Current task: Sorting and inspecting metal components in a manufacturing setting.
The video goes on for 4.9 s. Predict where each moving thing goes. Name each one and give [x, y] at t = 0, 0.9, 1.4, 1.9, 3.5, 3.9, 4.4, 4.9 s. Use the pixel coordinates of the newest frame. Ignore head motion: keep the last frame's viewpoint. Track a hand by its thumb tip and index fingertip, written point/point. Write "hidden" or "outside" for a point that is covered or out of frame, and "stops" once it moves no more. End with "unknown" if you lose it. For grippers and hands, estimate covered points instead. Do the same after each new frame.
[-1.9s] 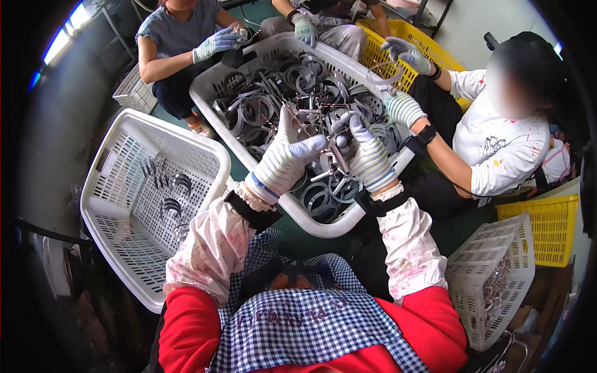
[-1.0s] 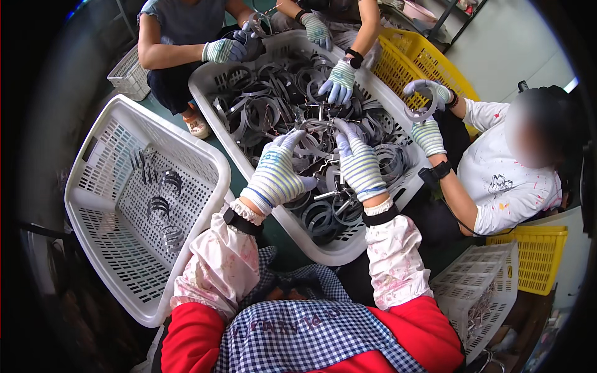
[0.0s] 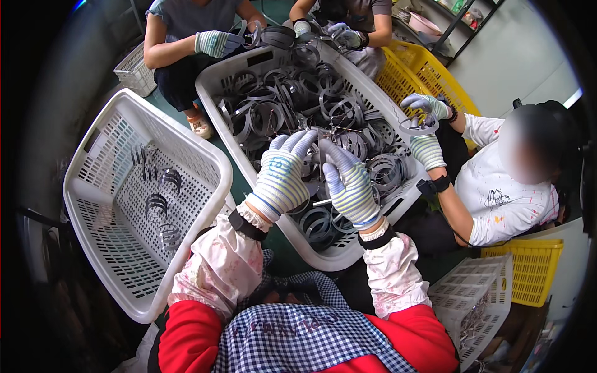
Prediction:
wavy wire rack with metal handle: [308, 170] [310, 170] [321, 171] [306, 171] [293, 143] [297, 142] [292, 145] [314, 159]
gray metal ring: [317, 162] [320, 140] [325, 152] [315, 156] [291, 127] [295, 129] [292, 137] [300, 158]
gray metal ring: hidden hidden hidden hidden hidden hidden [334, 175] [347, 156]
left hand: [310, 177]/[314, 130] [297, 131]/[315, 134] [306, 148]/[314, 134] [303, 153]/[320, 152] [279, 125]/[286, 125] [285, 130]/[285, 122] [280, 131]/[282, 123] [299, 146]/[298, 134]
right hand: [327, 164]/[323, 141] [330, 174]/[339, 131] [343, 166]/[342, 152] [323, 188]/[340, 132] [295, 190]/[297, 174] [299, 178]/[301, 170] [336, 158]/[344, 165] [371, 144]/[374, 145]

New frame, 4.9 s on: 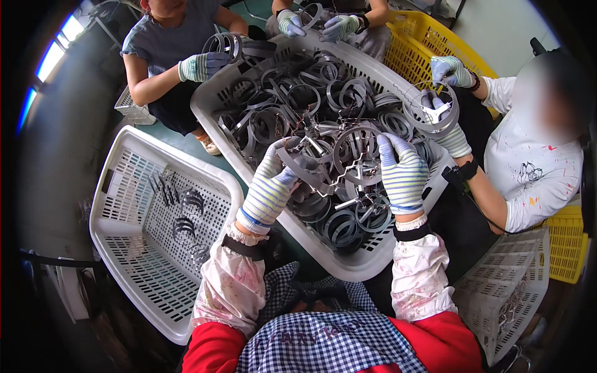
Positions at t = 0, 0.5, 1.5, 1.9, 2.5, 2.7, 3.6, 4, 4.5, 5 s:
wavy wire rack with metal handle: [319, 168] [324, 169] [321, 168] [310, 162] [309, 163] [309, 165] [287, 154] [294, 158] [288, 156] [289, 157]
gray metal ring: [304, 170] [315, 179] [319, 176] [307, 166] [306, 167] [305, 168] [283, 148] [291, 152] stops
gray metal ring: [358, 155] [358, 158] [335, 166] [321, 143] [318, 147] [317, 149] [289, 126] [299, 132] [291, 130] [294, 132]
gray metal ring: hidden hidden hidden hidden hidden hidden hidden hidden [337, 168] [345, 150]
left hand: [299, 159]/[298, 142] [315, 176]/[313, 146] [318, 178]/[313, 144] [299, 155]/[307, 152] [298, 160]/[305, 149] [298, 161]/[305, 151] [271, 145]/[281, 139] [282, 149]/[289, 141] stops
right hand: [383, 138]/[387, 136] [380, 143]/[383, 141] [351, 163]/[354, 150] [350, 160]/[345, 145] [342, 165]/[345, 143] [339, 172]/[341, 148] [321, 203]/[319, 188] [323, 197]/[323, 185] [329, 167]/[332, 160] [354, 152]/[354, 143]

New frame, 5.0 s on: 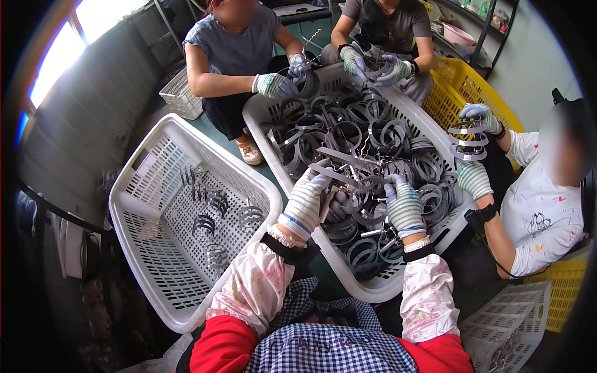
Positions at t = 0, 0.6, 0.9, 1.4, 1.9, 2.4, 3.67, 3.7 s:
wavy wire rack with metal handle: [335, 179] [337, 179] [339, 181] [358, 190] [366, 193] [367, 194] [372, 198] [372, 198]
gray metal ring: [334, 174] [336, 176] [335, 176] [347, 195] [355, 202] [357, 202] [353, 210] [354, 210]
gray metal ring: [343, 158] [345, 159] [345, 159] [362, 184] [370, 191] [372, 195] [369, 200] [370, 201]
gray metal ring: [381, 183] [377, 191] [374, 195] [397, 181] [394, 187] [387, 193] stops
left hand: [327, 170]/[333, 166] [329, 168]/[337, 169] [328, 168]/[336, 165] [344, 185]/[344, 168] [348, 197]/[352, 167] [349, 199]/[354, 165] [358, 199]/[355, 169] [358, 200]/[355, 170]
right hand: [388, 186]/[390, 178] [394, 188]/[394, 182] [393, 188]/[395, 185] [416, 174]/[419, 170] [405, 179]/[405, 173] [399, 183]/[402, 174] [407, 194]/[400, 191] [408, 194]/[401, 191]

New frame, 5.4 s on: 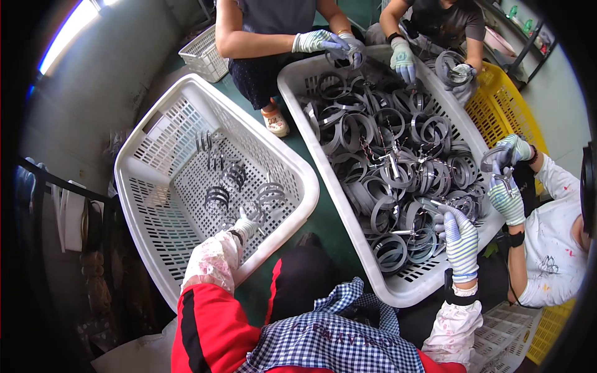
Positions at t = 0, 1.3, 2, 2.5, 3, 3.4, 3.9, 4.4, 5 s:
wavy wire rack with metal handle: hidden hidden hidden [397, 233] [416, 233] [392, 184] [406, 195] [405, 190] [405, 198]
left hand: [260, 220]/[241, 210] [494, 269]/[514, 227] [411, 298]/[409, 281] [413, 211]/[409, 183] [435, 227]/[436, 198] [411, 186]/[383, 147] [429, 200]/[404, 158] [419, 192]/[402, 157] [419, 203]/[407, 164]

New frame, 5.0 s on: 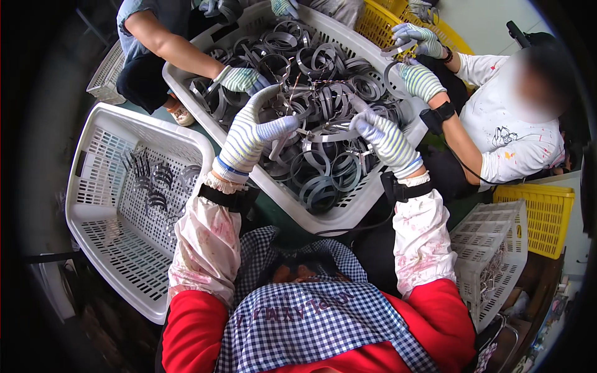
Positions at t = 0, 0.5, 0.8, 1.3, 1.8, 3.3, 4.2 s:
wavy wire rack with metal handle: [285, 121] [289, 126] [294, 121] [293, 123] [305, 135] [284, 122] [261, 108]
gray metal ring: [334, 136] [349, 89] [318, 105] [309, 100] [309, 109] [290, 114] [257, 98]
left hand: [293, 118]/[281, 91] [311, 136]/[282, 88] [312, 136]/[287, 86] [294, 108]/[293, 92] [294, 118]/[297, 96] [275, 108]/[297, 109] [247, 91]/[257, 91]
right hand: [357, 124]/[348, 128] [378, 100]/[364, 101] [342, 110]/[326, 96] [321, 149]/[337, 85] [324, 146]/[333, 91] [309, 136]/[314, 100] [288, 148]/[295, 139]

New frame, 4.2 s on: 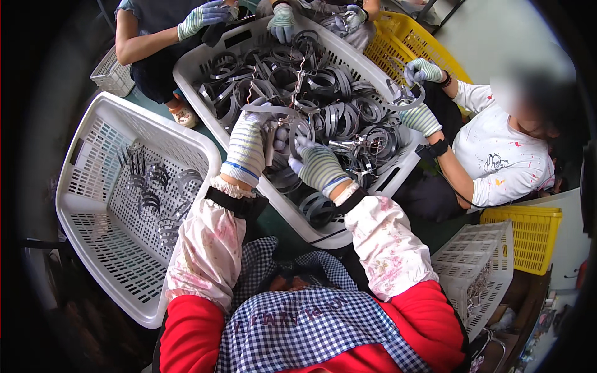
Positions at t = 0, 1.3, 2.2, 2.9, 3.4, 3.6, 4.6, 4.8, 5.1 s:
wavy wire rack with metal handle: [274, 121] [305, 133] [320, 142] [326, 152] [323, 152] [321, 152] [318, 158] [315, 160] [312, 157]
gray metal ring: [271, 111] [302, 142] [303, 151] [309, 163] [309, 160] [308, 159] [306, 162] stops
gray metal ring: [302, 140] [368, 117] [367, 139] [354, 132] [346, 145] [345, 143] [334, 149] [327, 152] [324, 150]
left hand: [263, 103]/[272, 105] [299, 130]/[293, 107] [304, 133]/[307, 120] [312, 147]/[316, 138] [313, 144]/[320, 142] [312, 144]/[319, 141] [313, 149]/[322, 148] [312, 153]/[322, 154] [310, 145]/[317, 145]
right hand: [291, 163]/[298, 154] [389, 131]/[363, 148] [368, 144]/[371, 130] [375, 129]/[373, 120] [376, 151]/[354, 138] [357, 152]/[354, 127] [340, 181]/[341, 120] [341, 181]/[338, 121] [336, 178]/[329, 126]

